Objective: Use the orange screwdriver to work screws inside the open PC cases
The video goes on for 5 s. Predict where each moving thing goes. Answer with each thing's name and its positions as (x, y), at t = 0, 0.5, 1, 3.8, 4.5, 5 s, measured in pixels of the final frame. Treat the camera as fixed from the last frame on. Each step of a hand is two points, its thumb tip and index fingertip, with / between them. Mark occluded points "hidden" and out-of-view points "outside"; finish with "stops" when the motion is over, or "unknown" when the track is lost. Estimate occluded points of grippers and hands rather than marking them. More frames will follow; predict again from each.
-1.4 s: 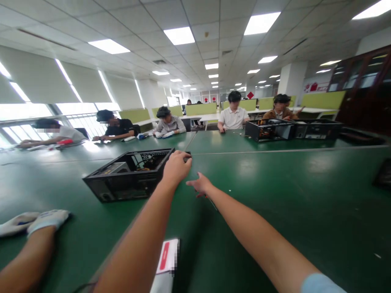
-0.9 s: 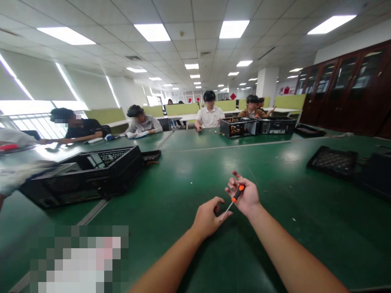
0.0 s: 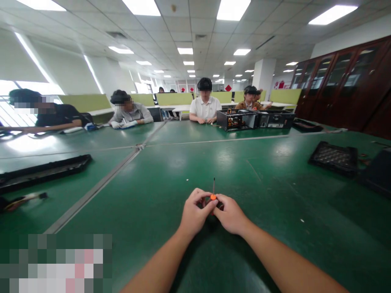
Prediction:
orange and black screwdriver: (213, 198) (214, 198) (214, 200) (206, 196) (218, 193) (226, 195)
left hand: (215, 201)/(214, 198) (216, 202)/(216, 199) (217, 203)/(216, 201) (205, 187)/(208, 185) (211, 192)/(212, 193) (230, 215)/(232, 218)
right hand: (210, 205)/(206, 205) (215, 206)/(211, 206) (214, 209)/(210, 209) (329, 222)/(305, 262) (218, 199)/(219, 191) (223, 198)/(223, 192)

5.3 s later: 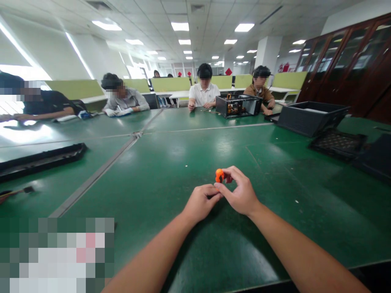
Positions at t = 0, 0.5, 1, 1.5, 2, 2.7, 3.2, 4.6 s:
orange and black screwdriver: (219, 179) (224, 180) (225, 179) (243, 191) outside outside (340, 266) (295, 186)
open black PC case with yellow-labelled power supply: (376, 160) (376, 160) (376, 160) (376, 160) (389, 185) (310, 183) (227, 208) (210, 205)
left hand: (222, 194)/(225, 198) (222, 195)/(226, 195) (217, 194)/(220, 192) (213, 193)/(218, 182) (337, 192)/(326, 166) (259, 197)/(261, 183) (147, 252)/(156, 233) (219, 172)/(234, 148)
right hand: (219, 184)/(219, 175) (221, 182)/(220, 175) (224, 179)/(224, 173) (237, 192)/(239, 191) outside outside/(384, 242) (306, 255)/(306, 253) (281, 185)/(275, 178)

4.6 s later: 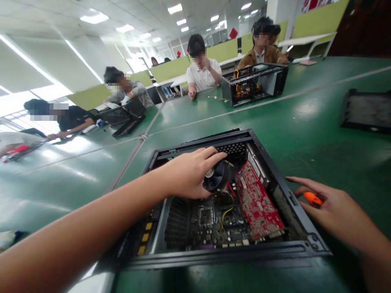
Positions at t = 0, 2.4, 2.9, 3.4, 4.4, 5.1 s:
orange and black screwdriver: (312, 199) (197, 173) (198, 177) (195, 177) (196, 208) (189, 222)
black CPU cooler fan: (215, 174) (200, 220) stops
left hand: (211, 191)/(228, 157) (107, 230)/(135, 232) (107, 243)/(133, 234) (104, 242)/(134, 232) unknown
right hand: (292, 198)/(286, 184) (197, 176)/(192, 167) (194, 182)/(192, 172) (197, 179)/(190, 167) (203, 211)/(189, 200) (200, 230)/(177, 215)

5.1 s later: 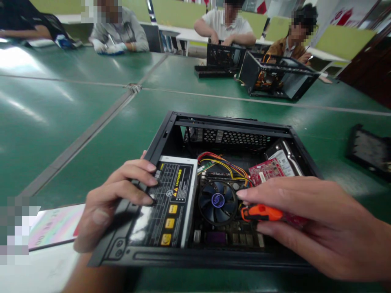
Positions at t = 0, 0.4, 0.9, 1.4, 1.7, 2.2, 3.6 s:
orange and black screwdriver: (257, 212) (216, 203) (215, 205) (212, 209) (212, 218) (219, 167) hidden
left hand: (99, 229)/(147, 207) (106, 225)/(147, 210) (103, 229)/(146, 212) (105, 225)/(147, 212) (108, 223)/(147, 211) (108, 222)/(147, 211) (122, 220)/(149, 208)
right hand: (267, 224)/(242, 201) (227, 216)/(199, 192) (226, 216)/(199, 192) (218, 223)/(198, 200) (218, 232)/(194, 208) (225, 169)/(217, 157) unknown

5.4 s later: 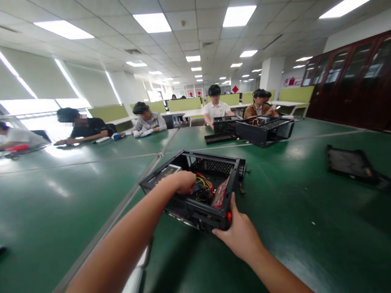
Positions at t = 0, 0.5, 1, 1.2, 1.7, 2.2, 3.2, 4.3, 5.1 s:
orange and black screwdriver: (229, 216) (143, 195) (207, 202) (233, 205) (255, 192) (251, 188) (245, 194) (249, 190) (248, 193)
open black PC case with yellow-labelled power supply: (195, 189) (127, 175) (120, 176) (120, 176) (120, 176) hidden hidden hidden hidden
right hand: (218, 230)/(233, 192) (139, 214)/(151, 175) (188, 202)/(189, 197) (223, 211)/(222, 209) (251, 184)/(248, 181) (247, 192)/(246, 187) (245, 198)/(241, 190) (248, 192)/(245, 185) (245, 196)/(243, 186)

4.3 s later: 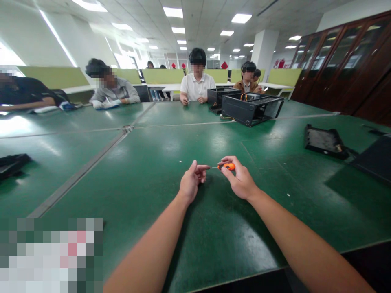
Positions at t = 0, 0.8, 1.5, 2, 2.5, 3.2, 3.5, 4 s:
orange and black screwdriver: (225, 167) (224, 170) outside (316, 185) (312, 218) (273, 166) stops
open black PC case with green motherboard: (374, 159) (374, 159) (300, 174) (246, 170) (217, 196) (225, 186) (221, 190) (224, 188)
round CPU cooler with blue fan: hidden (389, 145) (389, 145) (389, 145) (389, 145) (278, 134) (310, 132) (320, 149)
left hand: (196, 160)/(210, 169) (196, 160)/(210, 169) (317, 172)/(315, 161) (254, 177)/(241, 150) (203, 186)/(201, 158) (256, 165)/(251, 145) (266, 170)/(265, 154) (238, 194)/(248, 171)
right hand: (223, 169)/(221, 162) (220, 174)/(218, 163) outside (310, 190)/(311, 171) (314, 227)/(285, 199) (267, 171)/(260, 162) stops

